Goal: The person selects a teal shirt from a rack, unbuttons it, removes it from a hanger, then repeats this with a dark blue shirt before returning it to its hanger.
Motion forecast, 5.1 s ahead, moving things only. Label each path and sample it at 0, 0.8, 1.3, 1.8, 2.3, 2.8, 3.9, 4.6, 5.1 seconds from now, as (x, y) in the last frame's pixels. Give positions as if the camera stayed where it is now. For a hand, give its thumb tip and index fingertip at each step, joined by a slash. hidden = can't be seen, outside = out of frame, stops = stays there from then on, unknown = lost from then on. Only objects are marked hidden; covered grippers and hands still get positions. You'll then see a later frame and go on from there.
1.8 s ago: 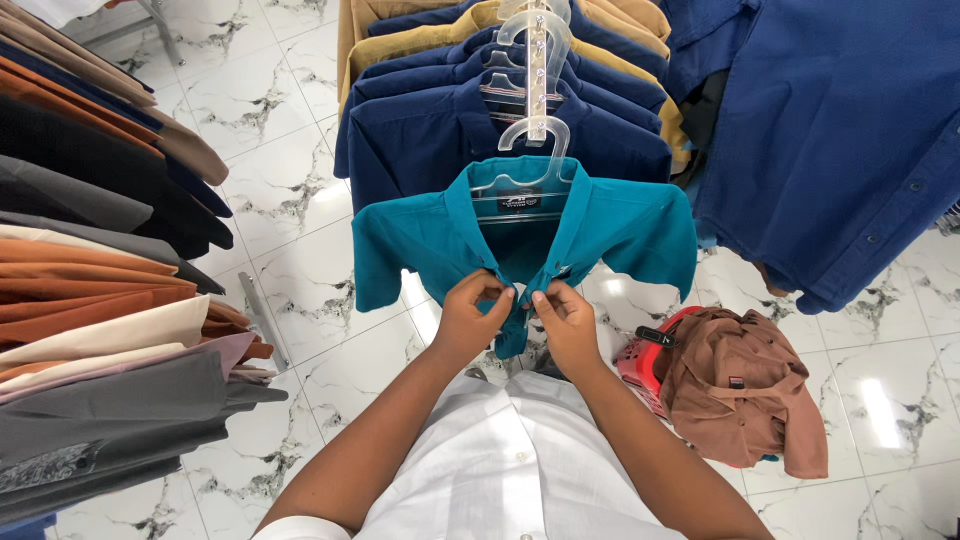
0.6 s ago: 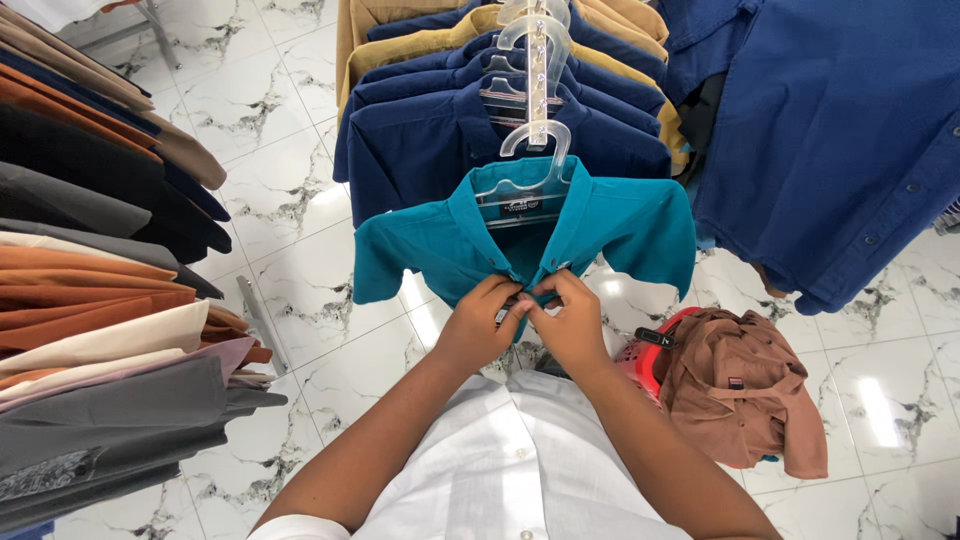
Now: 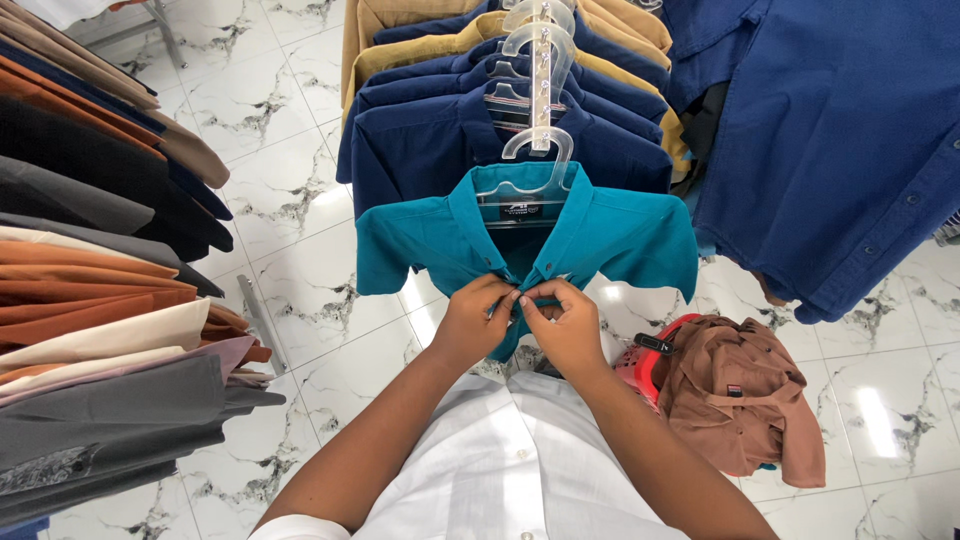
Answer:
teal button-up shirt on clear hanger: (523, 256) (523, 258) (522, 264) (524, 247) (524, 245) (522, 239) (526, 238) stops
left hand: (514, 290)/(519, 297) (510, 291)/(513, 308) (510, 296)/(514, 308) (528, 289)/(527, 298) (510, 279)/(514, 275) (502, 257)/(505, 255) (519, 256)/(525, 258) (533, 262)/(536, 255) (532, 262)/(531, 255)
right hand: (526, 298)/(525, 296) (532, 298)/(529, 303) (532, 305)/(530, 307) (524, 269)/(529, 277) (549, 273)/(545, 281) (542, 269)/(534, 272) (536, 259)/(530, 261) stops

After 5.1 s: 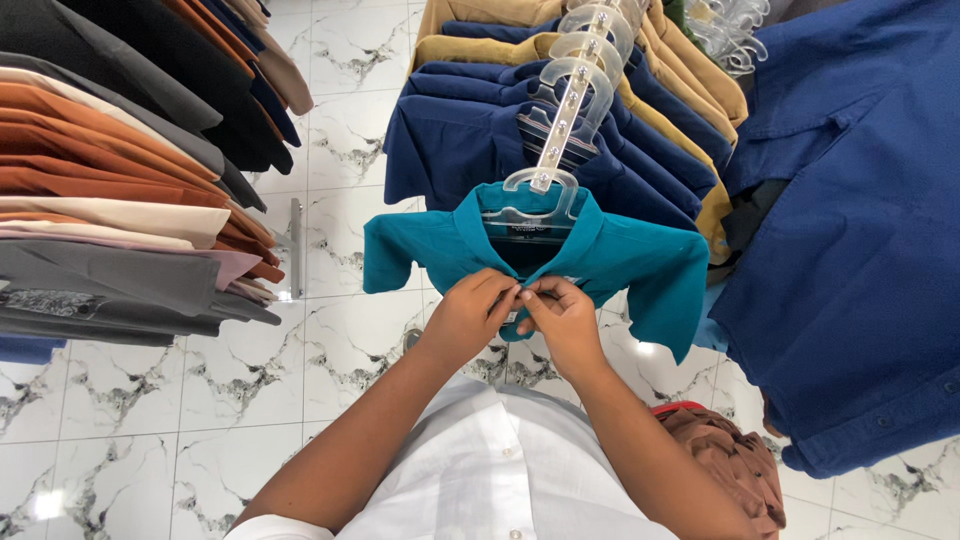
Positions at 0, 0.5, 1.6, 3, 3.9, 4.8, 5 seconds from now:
teal button-up shirt on clear hanger: (531, 267) (531, 269) (530, 252) (532, 263) (523, 299) (507, 312) (486, 339)
left hand: (515, 292)/(517, 285) (511, 284)/(517, 298) (388, 205)/(387, 193) (405, 286)/(381, 289) (400, 263)/(414, 263) (347, 339)/(354, 350) (337, 351)/(342, 361)
right hand: (525, 292)/(525, 292) (529, 293)/(526, 296) (667, 256)/(688, 267) (596, 310)/(626, 299) (639, 335)/(629, 331) (624, 407)/(607, 426) (586, 439)/(569, 451)

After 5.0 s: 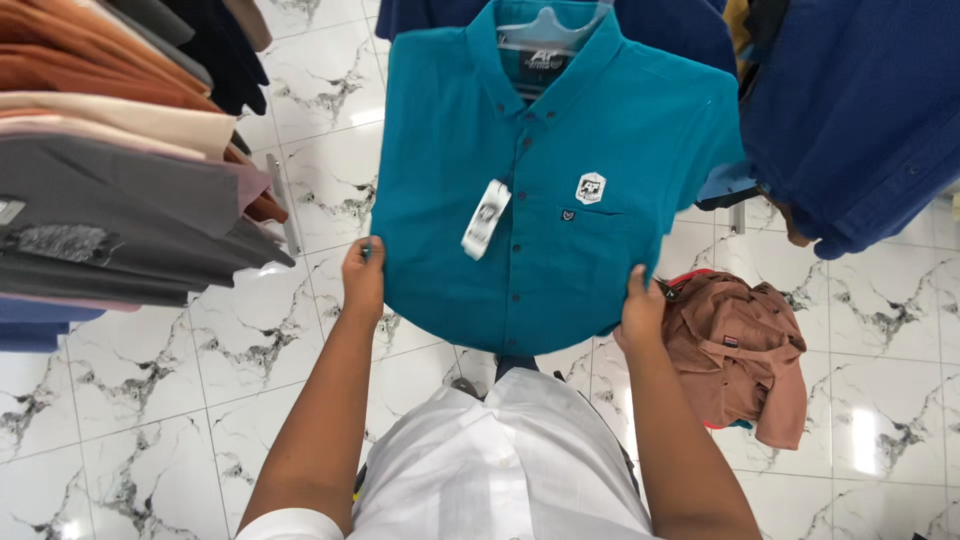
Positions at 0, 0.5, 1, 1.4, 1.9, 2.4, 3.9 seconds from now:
teal button-up shirt on clear hanger: (525, 192) (511, 219) (522, 234) (511, 231) (508, 232) (520, 216) (526, 204)
left hand: (378, 235)/(384, 245) (356, 281)/(372, 291) (349, 312)/(364, 326) (384, 339)/(393, 364) (349, 301)/(361, 311) (376, 327)/(374, 299) (370, 253)/(408, 256)
right hand: (640, 259)/(626, 274) (633, 313)/(617, 328) (637, 329)/(625, 343) (585, 347)/(582, 375) (632, 323)/(621, 342) (627, 336)/(631, 316) (647, 281)/(633, 287)

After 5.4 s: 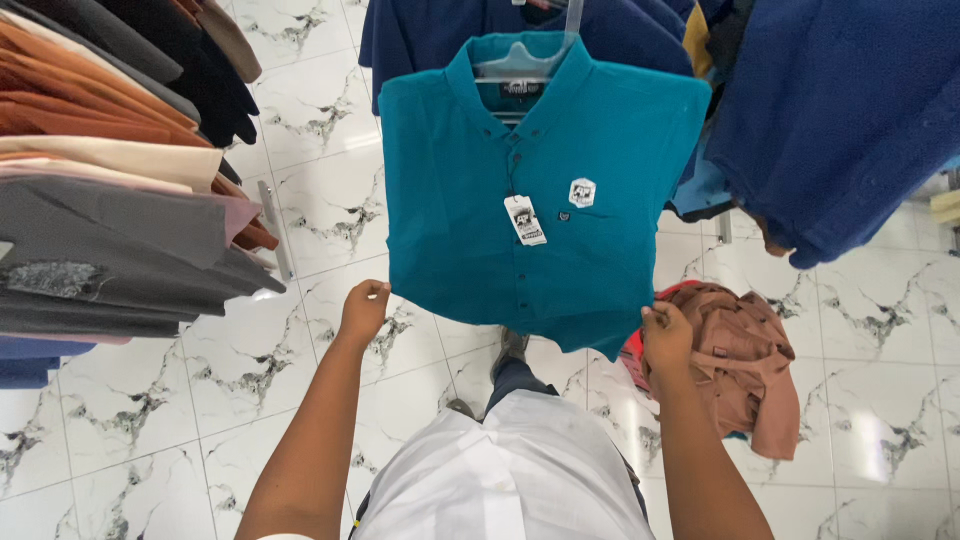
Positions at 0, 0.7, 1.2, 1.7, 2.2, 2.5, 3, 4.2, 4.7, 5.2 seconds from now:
teal button-up shirt on clear hanger: (525, 202) (580, 179) (529, 142) (534, 147) (475, 157) (465, 144) (459, 158) (393, 114) (446, 150) (527, 163)
left hand: (385, 283)/(391, 287) (441, 113)/(434, 99) (322, 177)/(333, 184) (360, 178)/(367, 179) (262, 173)/(285, 189) (260, 172)/(289, 189) (255, 170)/(287, 187) (185, 142)/(221, 153) (244, 145)/(244, 152) (525, 162)/(542, 175)
right hand: (645, 308)/(645, 305) (673, 234)/(672, 235) (507, 200)/(506, 211) (447, 167)/(438, 180) (445, 222)/(466, 222) (426, 181)/(413, 183) (426, 245)/(419, 241) (461, 249)/(466, 255) (589, 141)/(599, 116) (630, 201)/(626, 211)

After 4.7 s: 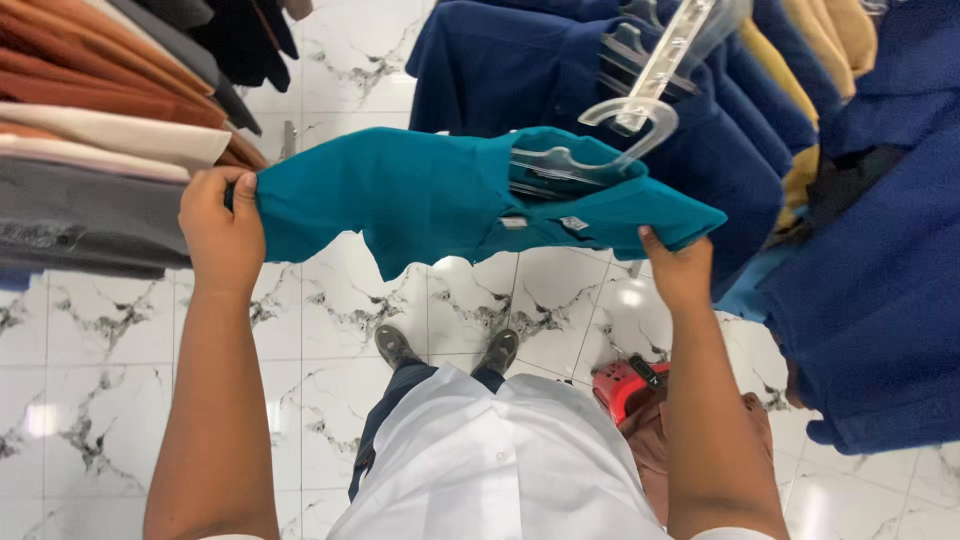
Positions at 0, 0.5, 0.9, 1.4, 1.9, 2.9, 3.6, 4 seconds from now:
teal button-up shirt on clear hanger: (480, 202) (566, 231) (573, 247) (577, 233) (562, 233) (567, 266) (590, 221) (571, 215)
left hand: (246, 170)/(246, 176) (563, 243)/(577, 267) (581, 262)/(587, 280) (579, 245)/(585, 269) (612, 257)/(613, 264) (531, 265)/(519, 273) (475, 131)/(466, 120) (391, 147)/(365, 147)
right hand: (642, 231)/(662, 207) (665, 336)/(657, 343) (680, 336)/(672, 326) (705, 325)/(700, 306) (671, 344)/(664, 320) (719, 316)/(703, 296) (682, 304)/(667, 310) (677, 285)/(659, 276)

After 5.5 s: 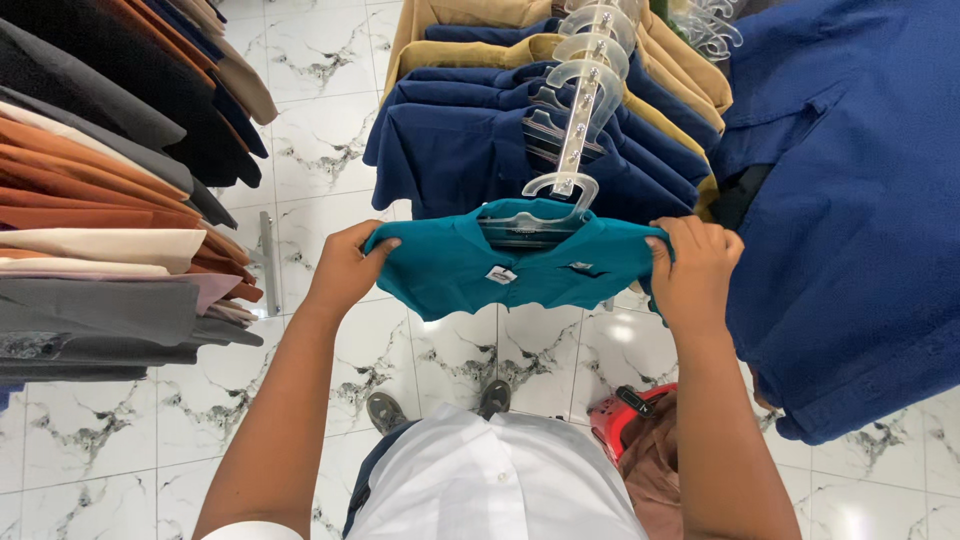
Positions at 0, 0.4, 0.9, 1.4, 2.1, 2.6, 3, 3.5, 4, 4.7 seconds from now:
left hand: (394, 243)/(398, 241) (336, 244)/(342, 238) (272, 303)/(227, 262) (404, 214)/(415, 202) (361, 213)/(370, 195) (323, 204)/(329, 202) (336, 187)/(340, 189) (349, 192)/(351, 193) (273, 264)/(261, 251) (420, 190)/(424, 184)
right hand: (646, 235)/(651, 228) (667, 262)/(667, 270) (680, 297)/(691, 266) (619, 238)/(617, 225) (667, 261)/(665, 244) (692, 268)/(683, 273) (691, 283)/(685, 290) (699, 289)/(689, 292) (720, 318)/(739, 296) (592, 248)/(596, 225)

